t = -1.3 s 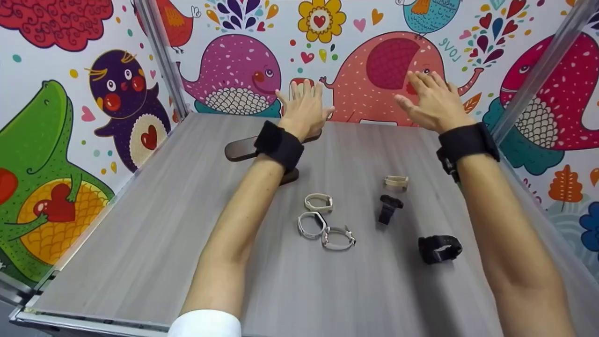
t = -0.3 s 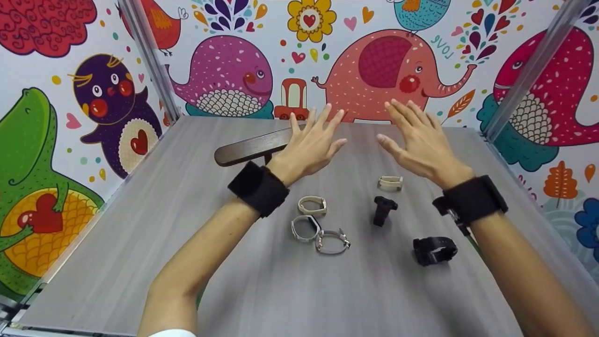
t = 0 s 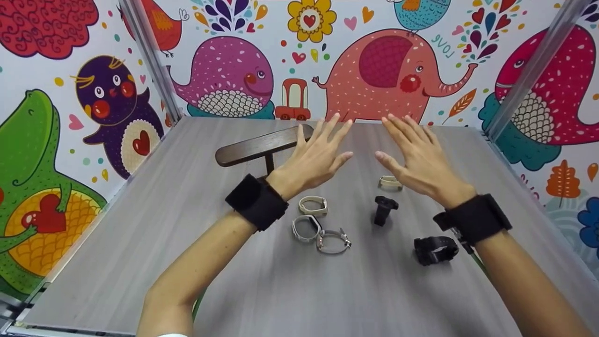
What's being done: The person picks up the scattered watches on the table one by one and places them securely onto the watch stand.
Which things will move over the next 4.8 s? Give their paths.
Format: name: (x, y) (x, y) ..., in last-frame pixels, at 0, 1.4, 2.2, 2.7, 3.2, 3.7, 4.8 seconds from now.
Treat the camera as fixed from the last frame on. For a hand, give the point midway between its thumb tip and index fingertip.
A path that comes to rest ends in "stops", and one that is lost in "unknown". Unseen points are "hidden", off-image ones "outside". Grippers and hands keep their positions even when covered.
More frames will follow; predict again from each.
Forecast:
black round smartwatch: (385, 209) (385, 209) (381, 211) (374, 209) (366, 194) (342, 193) (204, 159)

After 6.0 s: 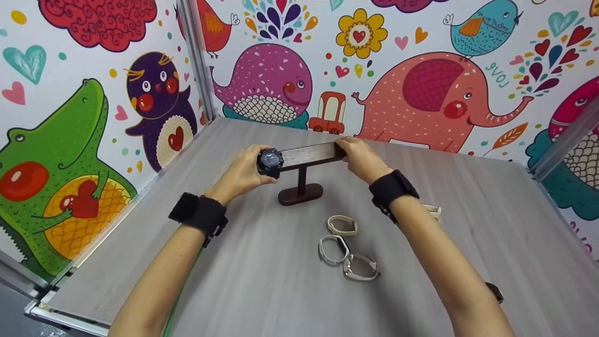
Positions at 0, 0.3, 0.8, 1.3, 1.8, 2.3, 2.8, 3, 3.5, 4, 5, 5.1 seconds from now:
black round smartwatch: (270, 162) (283, 160) (298, 157) stops
chunky black sports watch: (493, 293) (493, 293) (493, 293) (493, 293) (493, 293) (493, 293) (493, 293) (493, 293) (492, 300) (484, 291) (469, 235) (472, 234)
left hand: (273, 170) (285, 168) (298, 165) (298, 163) (363, 168) (430, 220) (455, 263) (460, 276) (460, 299) (456, 286) (443, 231) (444, 231)
right hand: (339, 155) (340, 155) (339, 155) (339, 154) (397, 158) (457, 208) (482, 261) (480, 276) (473, 291) (470, 288) (455, 256) (452, 255)

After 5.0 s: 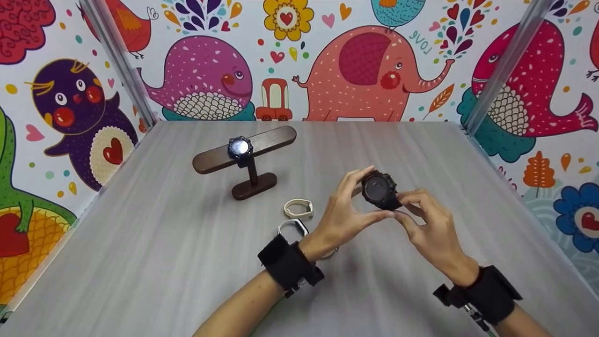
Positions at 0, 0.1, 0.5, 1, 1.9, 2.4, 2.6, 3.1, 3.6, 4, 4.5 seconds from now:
chunky black sports watch: (380, 190) (380, 189) (377, 191) (367, 196) (351, 203) (328, 188) (325, 179) (319, 167) (315, 143) (301, 130) (283, 136)
left hand: (382, 194) (381, 194) (377, 196) (368, 201) (350, 207) (316, 191) (277, 175) (214, 165) stops
right hand: (397, 215) (394, 215) (382, 216) unknown

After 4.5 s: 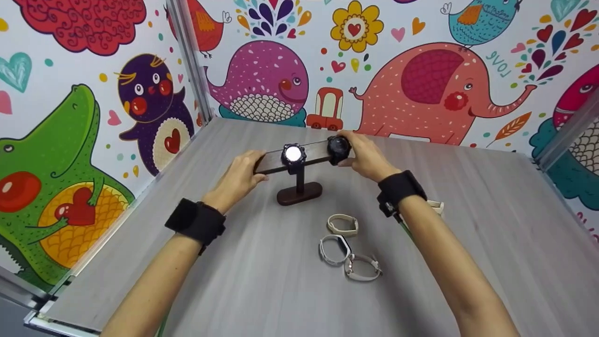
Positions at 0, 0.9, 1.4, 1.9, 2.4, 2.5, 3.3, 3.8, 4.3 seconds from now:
chunky black sports watch: (338, 149) (316, 153) stops
left hand: (268, 169) (268, 168) (268, 168) (270, 167) (328, 165) (342, 170) (419, 202) (420, 214) (413, 218)
right hand: (338, 153) (314, 158) (315, 158) (319, 156) (383, 155) (398, 159) (453, 192) (440, 211) (435, 213)

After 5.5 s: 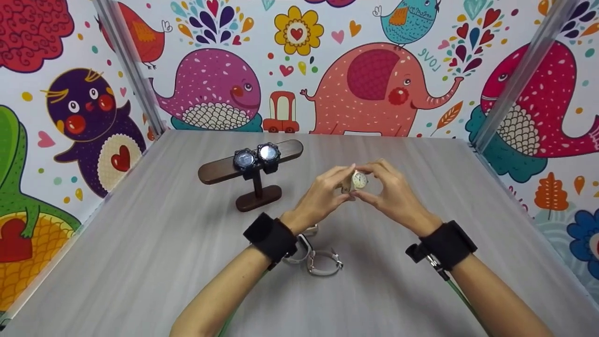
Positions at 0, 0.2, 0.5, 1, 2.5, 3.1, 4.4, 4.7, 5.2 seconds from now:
cream watch with cream dial: (357, 182) (352, 183) (346, 188) (329, 189) (307, 149) (299, 145) (284, 151) stops
left hand: (355, 185) (351, 186) (345, 191) (329, 191) (216, 175) (216, 175) (216, 175) (225, 175) (273, 183)
right hand: (356, 188) (351, 190) (345, 195) (328, 194) (307, 153) (297, 151) (281, 156) (285, 156) (303, 170)

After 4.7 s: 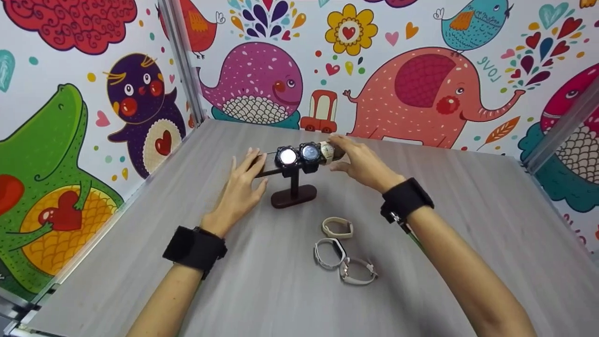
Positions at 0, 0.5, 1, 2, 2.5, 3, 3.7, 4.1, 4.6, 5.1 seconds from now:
beige watch with white dial: (337, 227) (337, 227) (337, 227) (340, 228) (346, 199) (345, 200) (346, 209) stops
left hand: (267, 171) (314, 185) (337, 213) (334, 231) (343, 202) (348, 199) (348, 198) (344, 201) (345, 202) (340, 199)
right hand: (328, 158) (345, 174) (347, 205) (347, 237) (348, 212) (347, 209) (352, 211) (348, 217) (342, 218) (339, 214)

